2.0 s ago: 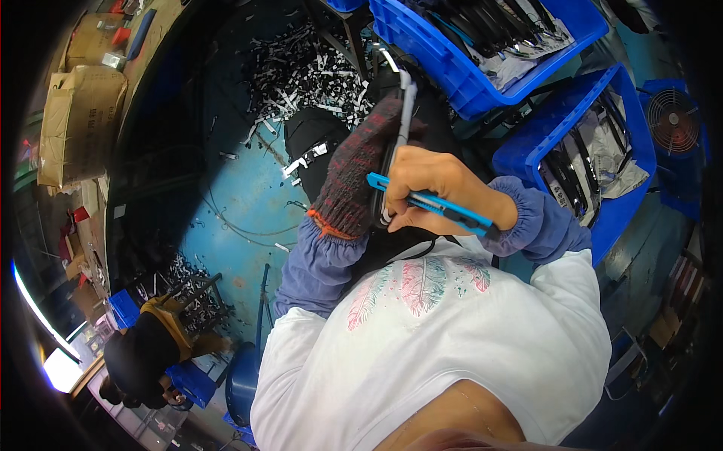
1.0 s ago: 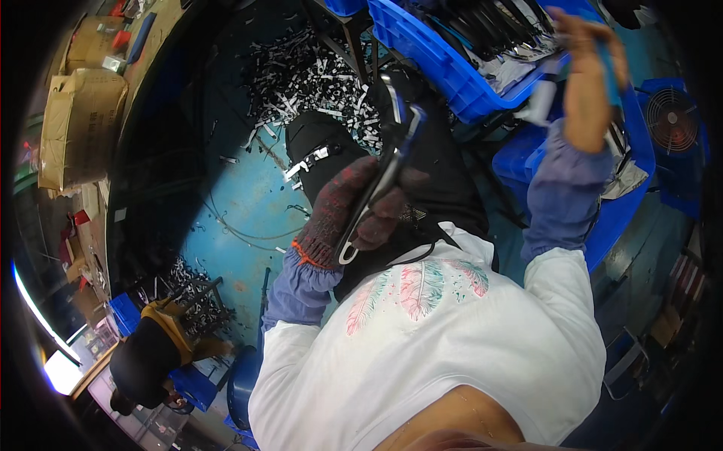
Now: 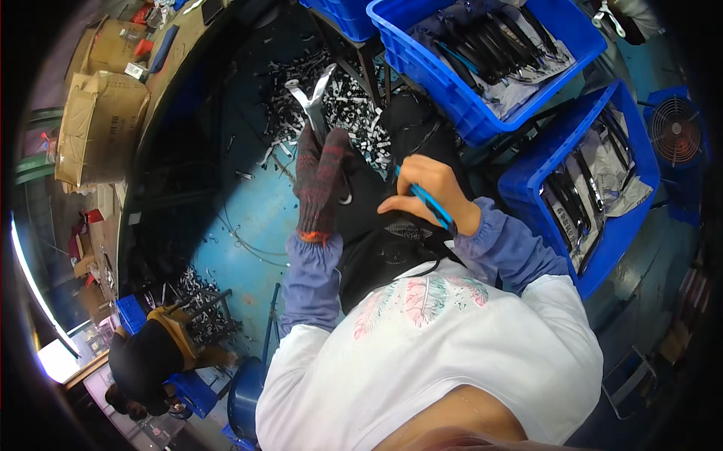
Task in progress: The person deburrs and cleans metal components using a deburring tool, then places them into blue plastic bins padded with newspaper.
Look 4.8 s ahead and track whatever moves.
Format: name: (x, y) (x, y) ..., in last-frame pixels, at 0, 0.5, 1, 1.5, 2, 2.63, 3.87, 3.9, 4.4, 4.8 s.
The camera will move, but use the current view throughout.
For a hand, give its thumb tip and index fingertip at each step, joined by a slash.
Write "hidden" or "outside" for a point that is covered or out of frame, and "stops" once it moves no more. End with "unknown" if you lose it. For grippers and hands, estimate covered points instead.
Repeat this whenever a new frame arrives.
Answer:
blue utility knife: (429, 203) (484, 195) (599, 187) (460, 63) (456, 43) (500, 25) (448, 124) (449, 123) (442, 140) (450, 132)
forked metal part: (322, 130) (447, 175) (584, 171) hidden hidden hidden hidden hidden hidden hidden
forked metal part: hidden hidden hidden hidden (470, 73) (493, 51) (319, 122) (322, 114) (372, 122) (378, 122)
left hand: (343, 136)/(333, 127) (380, 141)/(413, 132) (443, 139)/(452, 138) (406, 141)/(421, 140) (400, 120)/(414, 118) (411, 147)/(430, 139) (319, 124)/(324, 113) (325, 125)/(328, 114) (387, 165)/(360, 122) (395, 163)/(361, 122)
right hand: (386, 209)/(412, 192) (478, 167)/(483, 157) (594, 172)/(603, 172) (463, 74)/(464, 64) (452, 55)/(455, 38) (482, 24)/(491, 19) (412, 133)/(410, 106) (409, 131)/(407, 103) (395, 146)/(389, 121) (404, 141)/(402, 116)

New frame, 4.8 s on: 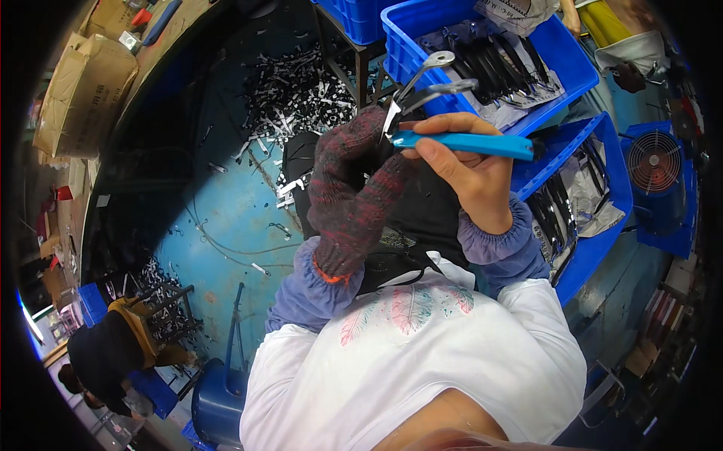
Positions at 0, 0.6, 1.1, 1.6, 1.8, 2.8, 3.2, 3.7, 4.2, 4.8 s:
blue utility knife: (465, 143) (455, 120) (422, 122) (465, 133) (461, 136) (476, 161) (477, 163) (432, 226) (431, 251) (446, 231)
forked metal part: (390, 124) (400, 123) (392, 162) (382, 155) (381, 148) (411, 160) (404, 168) (337, 118) (378, 167) (425, 169)
black and white tape strip: hidden hidden hidden (378, 174) (382, 174) (401, 189) (393, 195) (355, 149) (374, 172) (430, 163)
left hand: (401, 168)/(374, 122) (398, 172)/(388, 126) (375, 197)/(369, 148) (345, 134)/(388, 131) (346, 140)/(383, 132) (393, 153)/(396, 125) (398, 149)/(407, 136) (336, 131)/(295, 94) (366, 136)/(399, 137) (418, 163)/(424, 145)
right hand: (421, 146)/(420, 122) (433, 123)/(422, 113) (422, 119)/(408, 120) (432, 112)/(411, 104) (427, 115)/(407, 106) (441, 151)/(441, 125) (447, 148)/(443, 130) (403, 212)/(400, 191) (410, 244)/(401, 243) (407, 242)/(422, 230)

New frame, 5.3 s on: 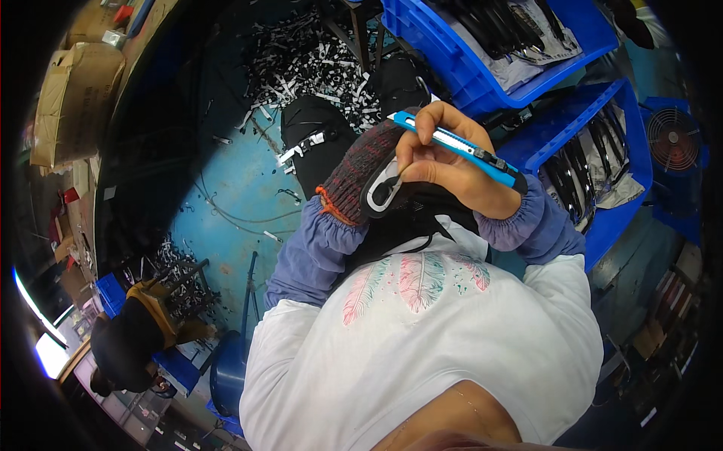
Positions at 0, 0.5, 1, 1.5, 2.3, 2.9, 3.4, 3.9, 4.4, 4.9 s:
blue utility knife: (458, 147) (569, 85) (439, 101) (453, 113) (468, 121) (601, 182) (567, 51) (469, 42) (472, 62) (432, 122)
forked metal part: (398, 163) (391, 175) (366, 139) (384, 89) (402, 111) (603, 149) (627, 127) hidden hidden hidden
forked metal part: hidden hidden hidden hidden hidden (478, 27) (478, 27) (479, 30) (390, 31) (377, 76)
black and white tape strip: (386, 186) (496, 114) hidden hidden hidden hidden hidden hidden hidden hidden
left hand: (414, 159)/(412, 122) (381, 155)/(409, 163) (353, 142)/(381, 143) (388, 105)/(375, 87) (358, 88)/(410, 110) (449, 118)/(454, 109) (466, 107)/(468, 111) (419, 82)/(427, 87) (373, 2)/(405, 3) (366, 43)/(399, 40)
right hand: (403, 176)/(417, 142) (544, 68)/(553, 47) (397, 98)/(391, 81) (398, 89)/(403, 104) (446, 120)/(445, 97) (598, 174)/(609, 173) (555, 48)/(559, 40) (472, 49)/(476, 37) (436, 90)/(436, 51) (426, 119)/(419, 114)

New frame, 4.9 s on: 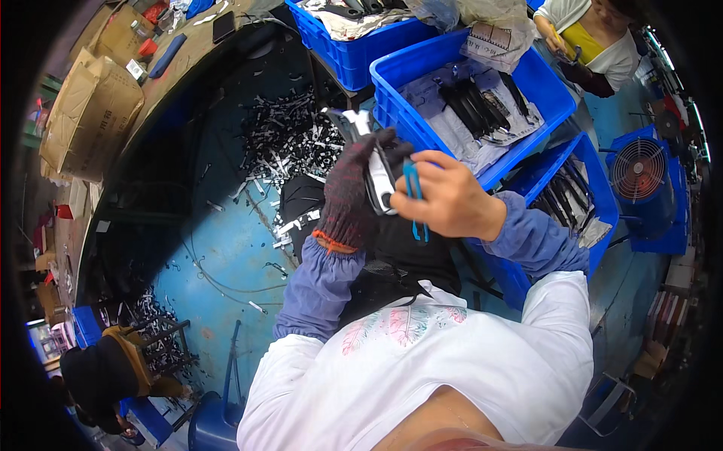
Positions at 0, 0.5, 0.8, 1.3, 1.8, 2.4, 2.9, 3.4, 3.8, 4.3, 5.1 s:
blue utility knife: (415, 200) (635, 119) (454, 173) (443, 181) (452, 177) (447, 156) (447, 159) (440, 151) (435, 168) (420, 180) (442, 191)
forked metal part: (373, 163) (366, 213) (366, 177) (377, 167) (386, 166) (392, 160) (363, 170) (368, 184) (367, 184) (363, 185) (388, 193)
left hand: (366, 137)/(389, 133) (360, 203)/(384, 199) (373, 197)/(362, 169) (388, 200)/(368, 165) (395, 200)/(373, 162) (394, 203)/(385, 169) (341, 177)/(364, 157) (346, 182)/(368, 172) (346, 175)/(371, 169) (349, 179)/(357, 167) (378, 185)/(379, 157)
right hand: (410, 197)/(405, 194) (615, 97)/(610, 89) (411, 178)/(404, 160) (401, 186)/(400, 164) (411, 181)/(412, 158) (417, 163)/(409, 153) (408, 157)/(404, 141) (402, 154)/(398, 141) (410, 153)/(393, 154) (391, 159)/(381, 150) (409, 185)/(409, 163)

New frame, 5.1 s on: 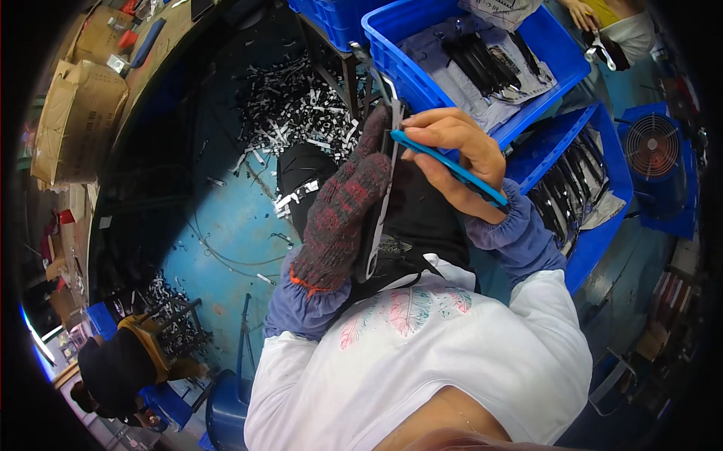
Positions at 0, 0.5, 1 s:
blue utility knife: (450, 167) (456, 163) (421, 238)
forked metal part: (386, 169) (387, 178) (319, 135)
left hand: (374, 161)/(376, 126) (381, 156)/(383, 131) (322, 138)/(308, 111)
right hand: (411, 159)/(410, 134) (424, 153)/(418, 134) (392, 221)/(389, 203)

